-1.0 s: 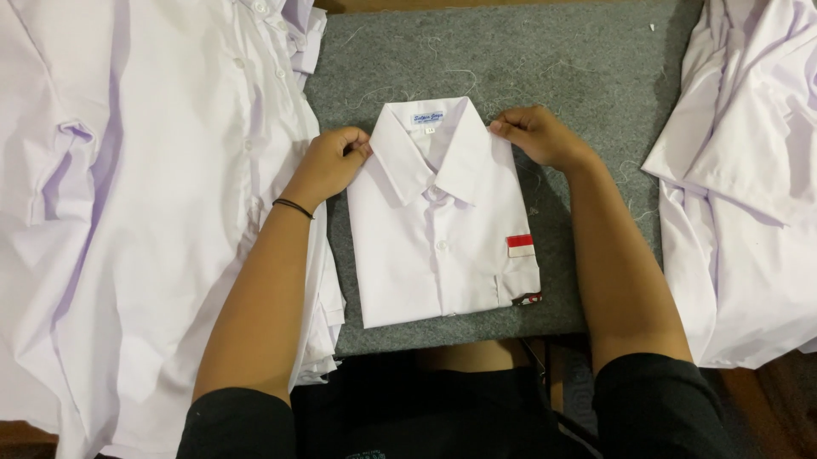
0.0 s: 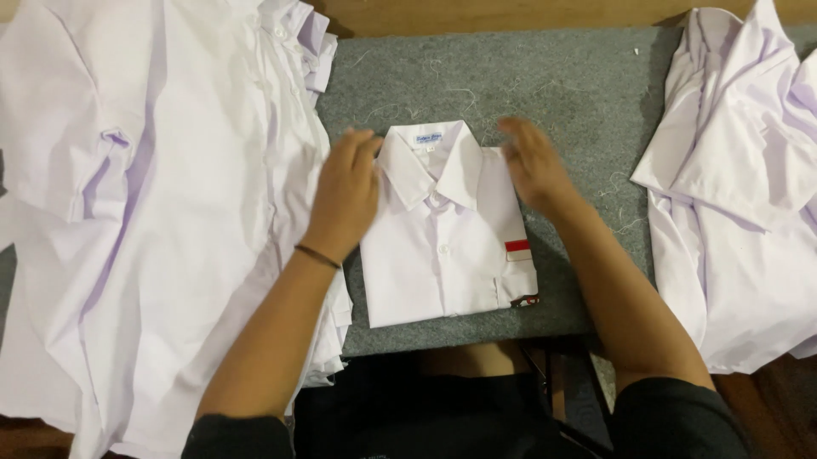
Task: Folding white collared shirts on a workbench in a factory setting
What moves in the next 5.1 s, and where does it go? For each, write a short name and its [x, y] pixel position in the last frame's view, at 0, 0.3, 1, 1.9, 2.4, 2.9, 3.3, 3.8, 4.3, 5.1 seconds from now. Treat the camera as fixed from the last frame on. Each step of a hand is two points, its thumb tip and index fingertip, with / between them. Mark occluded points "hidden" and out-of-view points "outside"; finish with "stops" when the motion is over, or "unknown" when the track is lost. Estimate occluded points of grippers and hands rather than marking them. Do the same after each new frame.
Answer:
folded white collared shirt: [443, 233] [443, 233] [444, 232] [616, 72] [592, 77] [590, 87] stops
unbuttoned white short-sleeved shirt: [179, 217] [179, 217] [179, 217] [179, 217] [179, 217] [179, 217] [179, 217] [179, 217] [179, 217] [200, 231]
left hand: [373, 164]/[380, 143] [426, 264]/[407, 215] [359, 230]/[341, 214] [536, 66]/[526, 32] [539, 70]/[531, 40] [557, 68]/[563, 37] [561, 46]/[544, 19] [585, 133]/[574, 93] [408, 259]/[416, 230] [83, 103]/[99, 93]
right hand: [511, 147]/[501, 129] [500, 181]/[495, 152] [523, 219]/[516, 210] [696, 66]/[691, 72] [663, 77]/[665, 67] [637, 69]/[657, 52] [585, 116]/[608, 72] [607, 102]/[639, 81] [507, 166]/[531, 134] [165, 49]/[135, 26]

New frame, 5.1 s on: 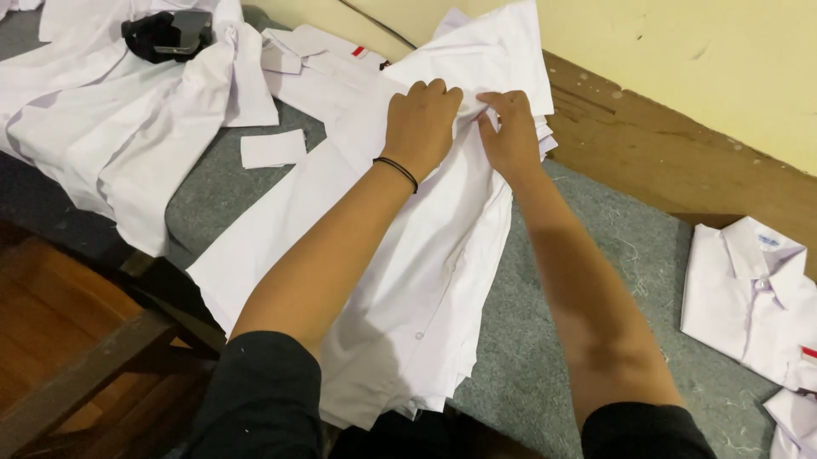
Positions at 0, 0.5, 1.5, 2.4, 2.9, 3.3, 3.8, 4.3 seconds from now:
unbuttoned white short-sleeved shirt: [402, 229] [454, 245] [606, 328] [551, 337] [537, 330] [546, 322] [538, 305] [525, 309]
left hand: [423, 122]/[441, 122] [578, 85]/[575, 98] [534, 231]/[540, 200] [659, 314]/[652, 291] [622, 316]/[625, 272] [624, 222]/[606, 215] [575, 174]/[582, 175] [551, 174]/[562, 176]
right hand: [485, 116]/[478, 96] [564, 134]/[612, 107] outside [710, 332]/[726, 301] [566, 371]/[571, 336] [606, 405]/[621, 355] outside/[643, 427] [694, 367]/[685, 373]

